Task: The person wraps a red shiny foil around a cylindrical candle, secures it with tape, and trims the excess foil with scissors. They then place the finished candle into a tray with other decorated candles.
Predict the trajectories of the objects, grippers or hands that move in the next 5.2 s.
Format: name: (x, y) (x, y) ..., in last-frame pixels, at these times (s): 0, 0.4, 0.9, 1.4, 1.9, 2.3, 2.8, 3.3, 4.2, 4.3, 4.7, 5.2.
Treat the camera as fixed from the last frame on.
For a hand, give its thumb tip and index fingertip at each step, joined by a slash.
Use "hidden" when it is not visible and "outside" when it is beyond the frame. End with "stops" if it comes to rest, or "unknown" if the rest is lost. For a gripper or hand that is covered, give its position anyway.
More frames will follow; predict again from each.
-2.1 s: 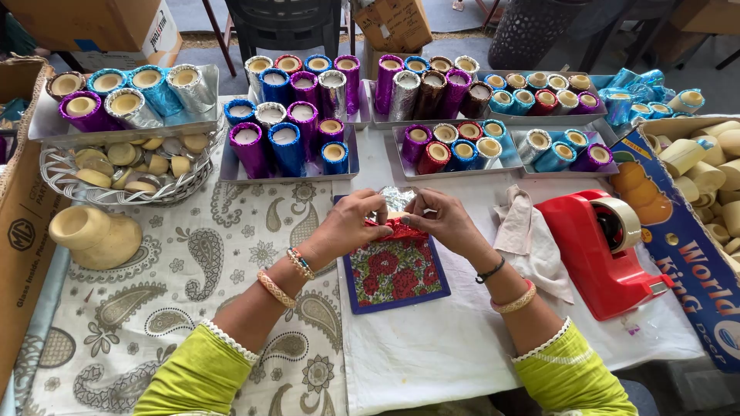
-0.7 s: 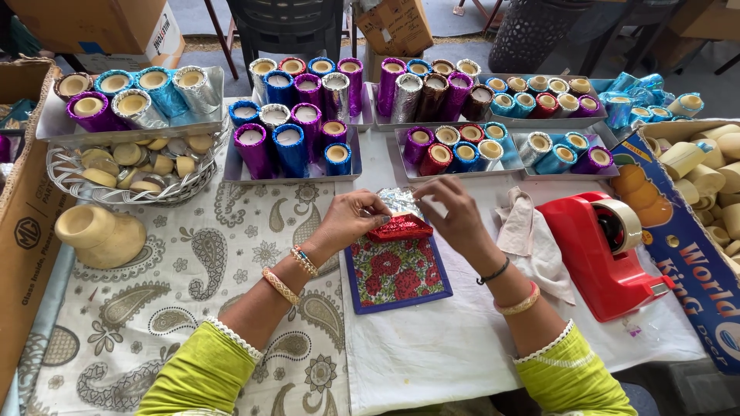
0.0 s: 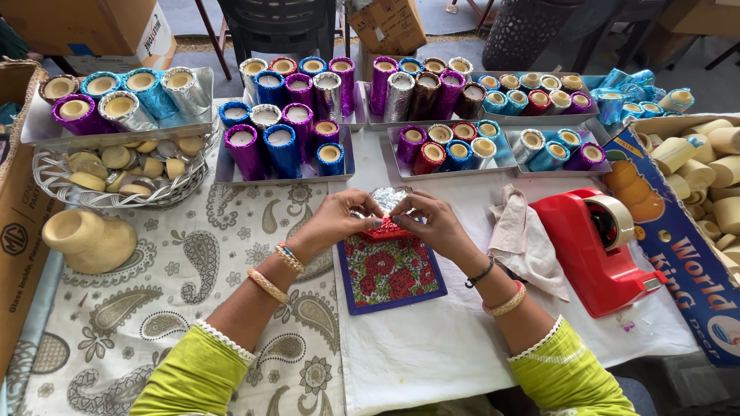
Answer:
strip of clear tape: hidden hidden hidden hidden (632, 256) (627, 247) (635, 251) (648, 272) (627, 314) (616, 292) (418, 222) (385, 212)
left hand: (380, 224)/(380, 216) (353, 228)/(363, 209) (385, 226)/(382, 221) (386, 231)/(386, 221) (384, 229)/(385, 220) (384, 230)/(382, 221) (384, 232)/(382, 223) (385, 233)/(382, 224) (386, 232)/(382, 223) (387, 232)/(383, 224) (392, 232)/(385, 222) (391, 233)/(384, 202)
right hand: (398, 219)/(395, 215) (396, 219)/(394, 213) (398, 215)/(397, 207) (447, 193)/(447, 184) (651, 264)/(656, 263) (633, 258)/(634, 261) (663, 267)/(659, 262) (663, 279)/(686, 271) (623, 313)/(641, 310) (599, 299)/(620, 293) (422, 224)/(429, 206) (390, 220)/(393, 200)

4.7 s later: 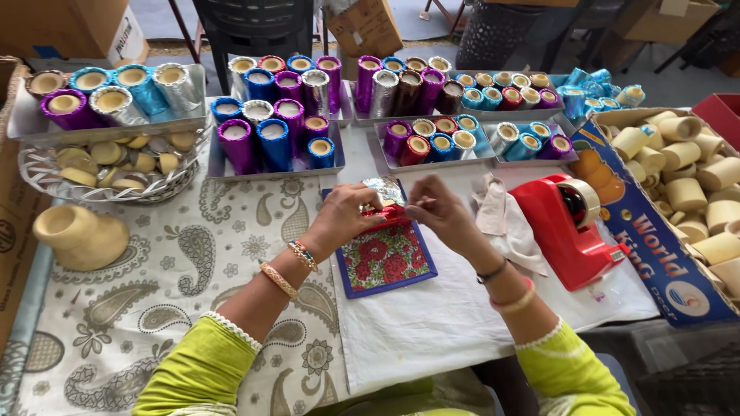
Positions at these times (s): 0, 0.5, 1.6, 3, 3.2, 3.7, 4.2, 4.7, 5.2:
cylindrical candle in shiny red foil: (384, 211) (371, 210) (379, 210) (365, 220) (366, 219) (363, 219) (364, 212) (368, 210) (372, 212)
strip of clear tape: (407, 207) (374, 199) (382, 206) hidden hidden hidden hidden hidden hidden
left hand: (382, 218)/(375, 208) (382, 218)/(374, 189) (383, 218)/(377, 203) (354, 204)/(350, 191) (359, 206)/(353, 178) (359, 194)/(352, 184) (360, 194)/(365, 178) (367, 200)/(373, 187) (369, 204)/(384, 197)
right hand: (411, 208)/(417, 191) (380, 206)/(382, 187) (390, 209)/(389, 196) (381, 221)/(373, 206) (381, 226)/(373, 207) (379, 224)/(371, 205) (379, 217)/(378, 196) (381, 219)/(379, 178) (381, 217)/(402, 197)

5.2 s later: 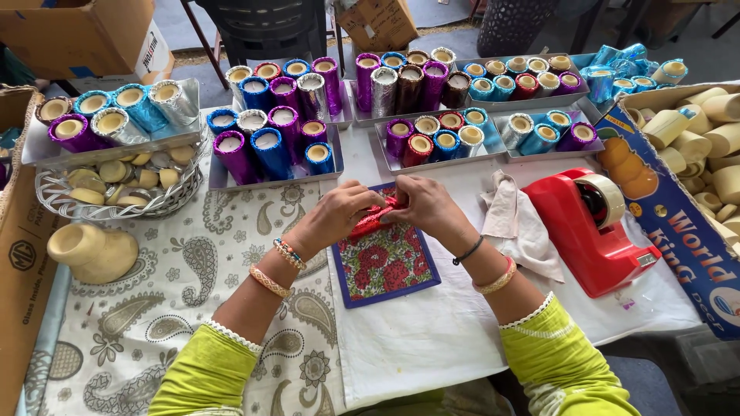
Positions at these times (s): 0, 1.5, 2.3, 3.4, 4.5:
cylindrical candle in shiny red foil: (372, 217) (369, 219) (369, 213) (384, 204) (379, 202)
left hand: (368, 210)/(382, 203) (362, 217)/(369, 206) (366, 221)/(366, 203) (373, 218)/(366, 213) (366, 218)/(360, 211)
right hand: (383, 222)/(405, 200) (378, 227)/(376, 205) (376, 224)/(379, 206) (452, 171)/(463, 174) (649, 227)/(644, 228)

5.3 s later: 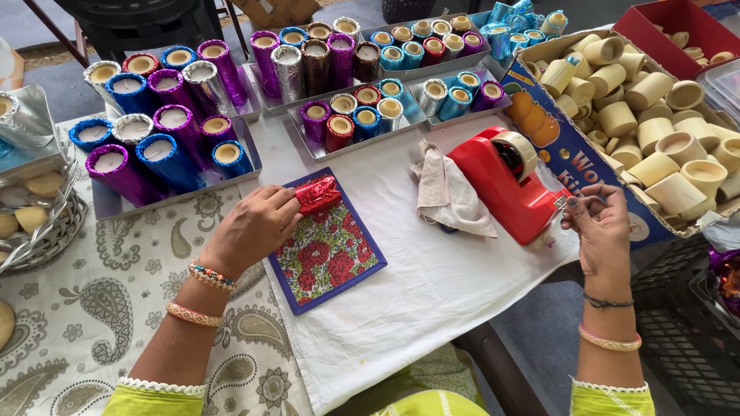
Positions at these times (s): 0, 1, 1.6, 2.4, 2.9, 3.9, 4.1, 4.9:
strip of clear tape: (575, 200) (475, 209) (318, 188) (331, 178) hidden hidden hidden hidden
left hand: (300, 216)/(293, 210) (309, 217)/(299, 213) (301, 213)/(298, 211) (307, 215)/(299, 210) (317, 209)/(299, 183) (337, 210)/(302, 155) (325, 206)/(314, 165) (320, 198)/(316, 173)
right hand: (573, 198)/(589, 191) (479, 220)/(479, 208) (319, 188)/(324, 186) (343, 167)/(336, 166) (340, 169)/(340, 158) (323, 196)/(317, 164) (329, 192)/(322, 163) (339, 204)/(333, 186)

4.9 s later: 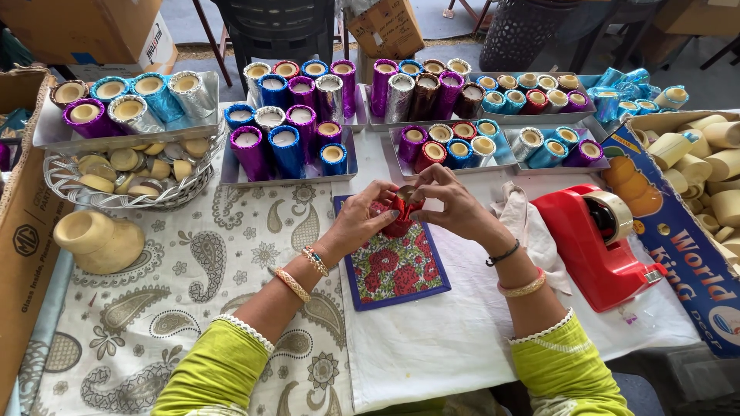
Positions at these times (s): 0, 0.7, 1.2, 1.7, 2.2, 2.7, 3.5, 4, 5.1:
right hand: (412, 222)/(411, 205) (403, 218)/(409, 208) (398, 214)/(411, 183) (400, 218)/(414, 187) (400, 217)/(408, 193) (402, 213)/(410, 195) (406, 219)/(414, 190) (403, 216)/(400, 202) (429, 184)/(430, 174)

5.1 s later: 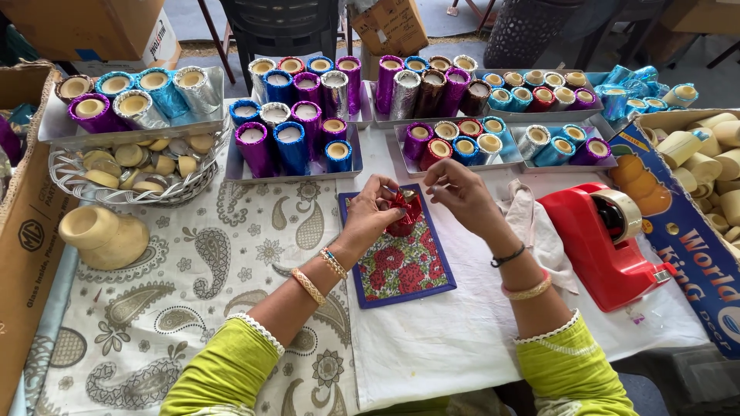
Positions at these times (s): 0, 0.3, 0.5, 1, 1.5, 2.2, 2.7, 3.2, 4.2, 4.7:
right hand: (434, 184)/(435, 174) (415, 208)/(415, 192) (410, 209)/(414, 190) (408, 211)/(419, 183) (410, 210)/(408, 188) (407, 212)/(403, 188) (408, 212)/(406, 188) (410, 202)/(413, 187) (410, 207)/(414, 198) (410, 207)/(412, 201)

